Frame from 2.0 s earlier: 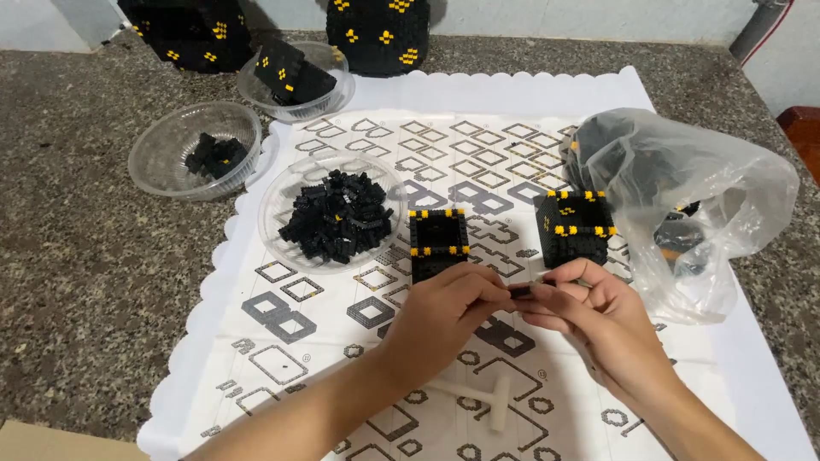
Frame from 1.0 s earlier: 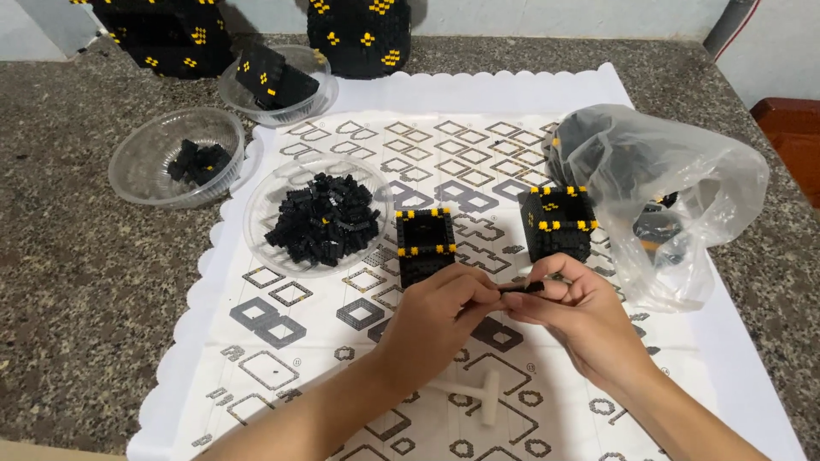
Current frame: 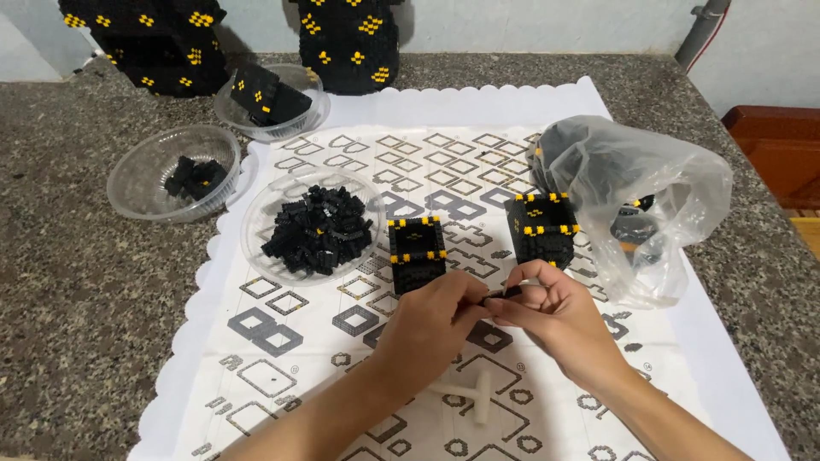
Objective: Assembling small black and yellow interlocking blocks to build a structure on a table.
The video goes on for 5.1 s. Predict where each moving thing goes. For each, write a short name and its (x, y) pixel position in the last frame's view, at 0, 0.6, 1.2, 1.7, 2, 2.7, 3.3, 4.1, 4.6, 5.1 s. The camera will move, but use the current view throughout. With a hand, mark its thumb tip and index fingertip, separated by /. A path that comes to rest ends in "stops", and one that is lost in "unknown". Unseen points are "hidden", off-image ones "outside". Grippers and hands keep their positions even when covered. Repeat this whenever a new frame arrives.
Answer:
left hand: (480, 306)/(480, 299) (494, 314)/(500, 297) (489, 313)/(493, 297) (489, 318)/(493, 301) (491, 303)/(483, 286) (489, 314)/(469, 315) (493, 317)/(474, 317) (484, 301)/(485, 286) (482, 297)/(486, 285) (484, 302)/(489, 292)
right hand: (492, 304)/(507, 294) (495, 305)/(494, 295) (494, 306)/(492, 296) (494, 313)/(493, 300) (504, 301)/(508, 291) (506, 313)/(512, 309) (503, 314)/(501, 295) (508, 303)/(501, 287) stops

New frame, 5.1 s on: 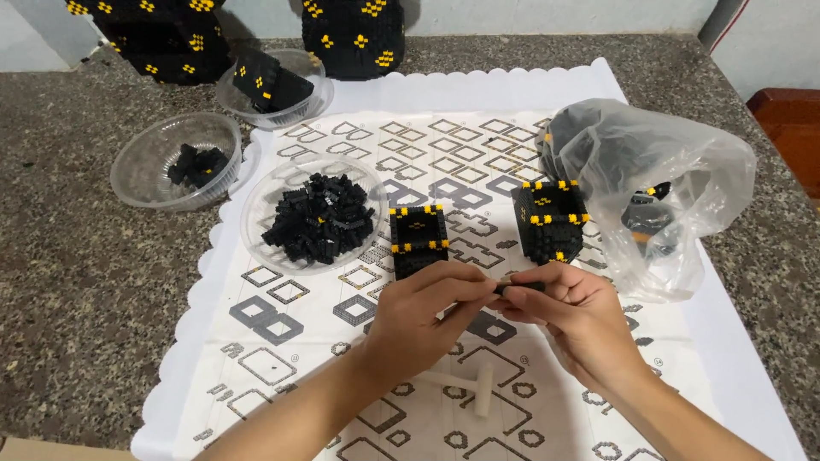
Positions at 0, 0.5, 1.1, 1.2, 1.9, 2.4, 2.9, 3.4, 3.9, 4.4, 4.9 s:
left hand: (486, 296)/(492, 286) (484, 293)/(486, 291) (480, 296)/(488, 294) (481, 295)/(488, 294) (483, 298)/(483, 296) (481, 299)/(481, 301) (482, 302)/(480, 302) (482, 302)/(480, 306) stops

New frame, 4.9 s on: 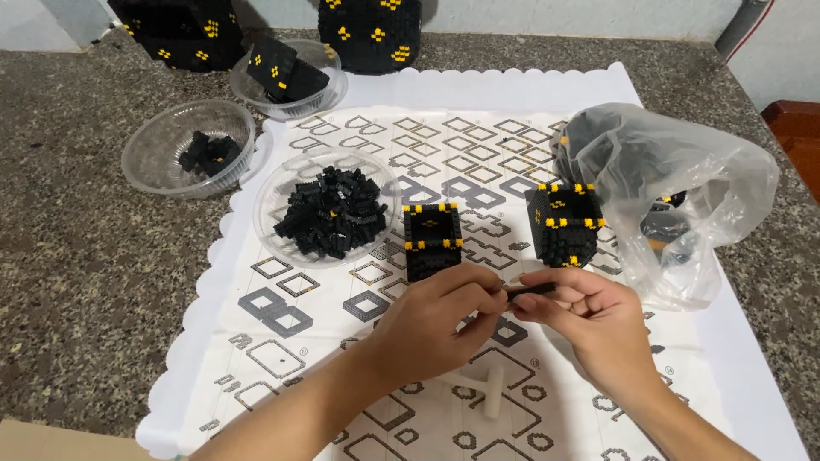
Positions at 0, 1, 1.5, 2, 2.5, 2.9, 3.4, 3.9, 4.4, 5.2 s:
thin black block strip: (529, 291) (523, 284) (517, 301) (514, 309) hidden hidden hidden (513, 319) (503, 323) (504, 327)
small white plastic mallet: (479, 387) (479, 387) (491, 379) (500, 300) (505, 301) (504, 312) (507, 315) (498, 286) (507, 299) (509, 307)
left hand: (497, 305)/(495, 310) (496, 299)/(496, 305) (494, 396)/(506, 365) (500, 306)/(487, 315) (502, 305)/(514, 287) (500, 318)/(515, 299) (504, 321)/(521, 302) (490, 288)/(507, 267) (506, 305)/(523, 301) (506, 313)/(527, 298)
right hand: (527, 303)/(521, 282) (518, 296)/(516, 283) (516, 310)/(516, 293) (521, 311)/(516, 298) (524, 313)/(517, 294) (523, 311)/(516, 292) (527, 309)/(513, 294) (515, 316)/(508, 279) (507, 338)/(502, 284) (517, 348)/(502, 279)

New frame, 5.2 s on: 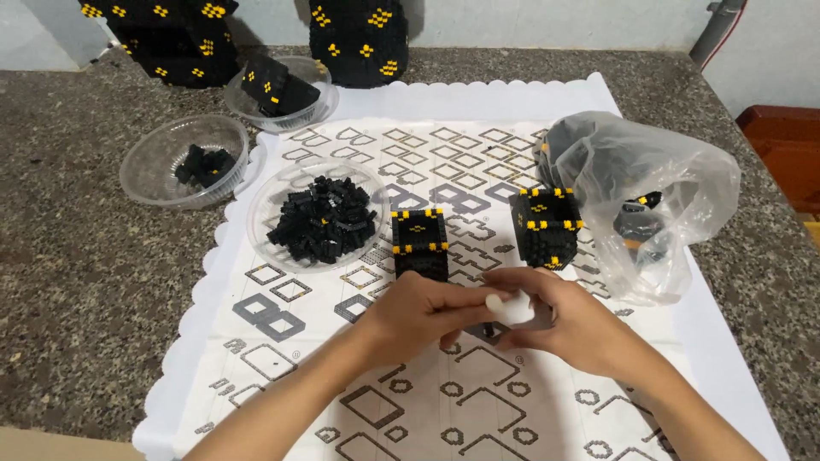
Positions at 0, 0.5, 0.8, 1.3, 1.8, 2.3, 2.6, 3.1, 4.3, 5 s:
thin black block strip: (489, 325) (490, 324) (490, 319) (486, 294) (479, 282) (472, 282) (480, 285) stops
small white plastic mallet: (491, 305) (486, 301) (486, 299) (484, 314) (483, 330) stops
clear plastic bag of block parts: (638, 193) (638, 193) (638, 193) (638, 193) (635, 184) (633, 155) (606, 189) (627, 189) (637, 190) (636, 189)
left hand: (487, 310)/(508, 296) (489, 307)/(504, 302) (477, 300)/(488, 288) (494, 304)/(488, 282) (489, 293)/(487, 290) (481, 292)/(477, 289) (487, 298)/(484, 294) (490, 301)/(484, 298) (492, 298)/(485, 296) (492, 299)/(491, 296)
right hand: (502, 345)/(487, 280) (500, 343)/(486, 281) (496, 338)/(486, 276) (485, 328)/(498, 266) (643, 249)/(636, 198) (645, 170)/(688, 79) (553, 237)/(604, 142) (650, 208)/(639, 193) (678, 193)/(667, 193) (697, 196)/(674, 182)

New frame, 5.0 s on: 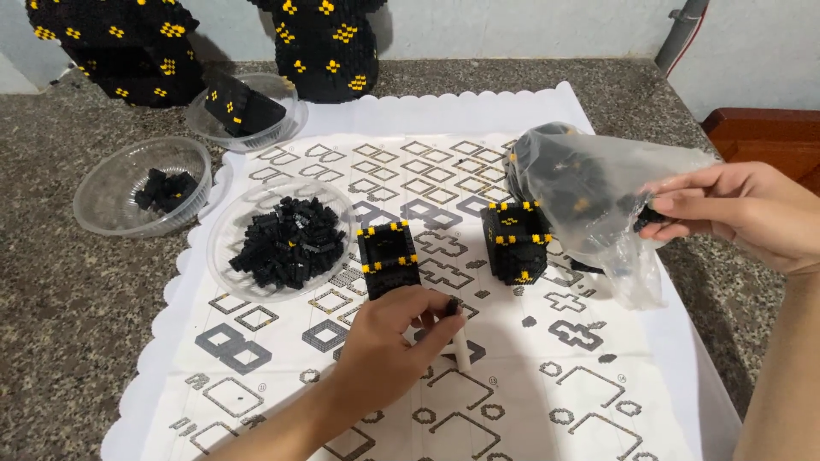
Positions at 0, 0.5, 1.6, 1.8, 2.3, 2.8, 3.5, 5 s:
thin black block strip: (452, 307) (453, 310) hidden hidden (567, 253) (564, 253) (566, 256) hidden
clear plastic bag of block parts: (602, 201) (601, 200) (586, 169) (588, 177) (574, 176) (598, 174) (598, 175) (575, 191)
left hand: (458, 322)/(457, 318) (459, 323)/(456, 320) (548, 249)/(543, 245) (571, 266)/(559, 254) (560, 264)/(557, 251) (556, 262)/(553, 251) (562, 265)/(556, 254) (460, 314)/(464, 299)
right hand: (660, 208)/(639, 193) (654, 194)/(630, 201) (617, 188)/(599, 185) (603, 186)/(582, 170) (559, 205)/(554, 158) (611, 197)/(577, 190) (611, 200)/(581, 178) (501, 307)/(489, 292)

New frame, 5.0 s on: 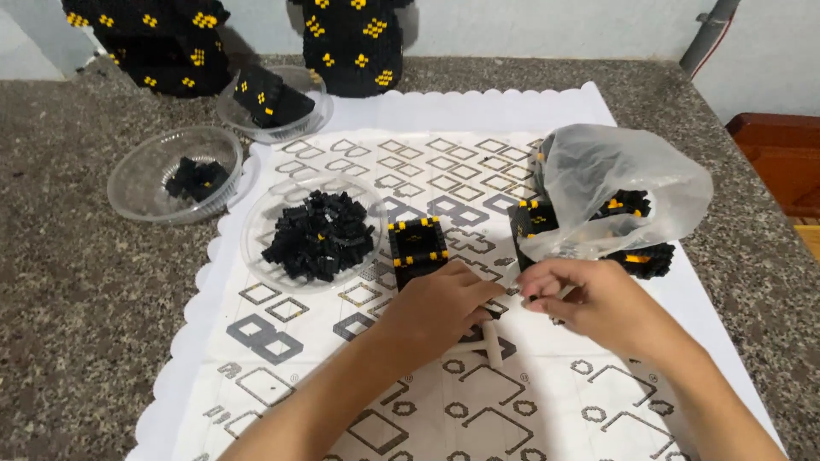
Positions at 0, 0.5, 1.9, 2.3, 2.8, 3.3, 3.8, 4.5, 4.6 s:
thin black block strip: hidden hidden (506, 298) (522, 292) (525, 290) (525, 287) (534, 289) stops
left hand: (491, 312)/(495, 296) (473, 316)/(483, 310) (504, 287)/(502, 281) (513, 313)/(510, 272) (500, 288)/(507, 280) (498, 279)/(504, 276) (509, 292)/(518, 279) (511, 288)/(515, 284) (504, 282)/(510, 275)
right hand: (534, 305)/(520, 291) (513, 308)/(504, 294) (508, 308)/(498, 296) (519, 305)/(502, 295) (515, 310)/(500, 293) (526, 307)/(496, 285) (532, 301)/(506, 295) (531, 294)/(522, 288) (527, 298)/(532, 320)

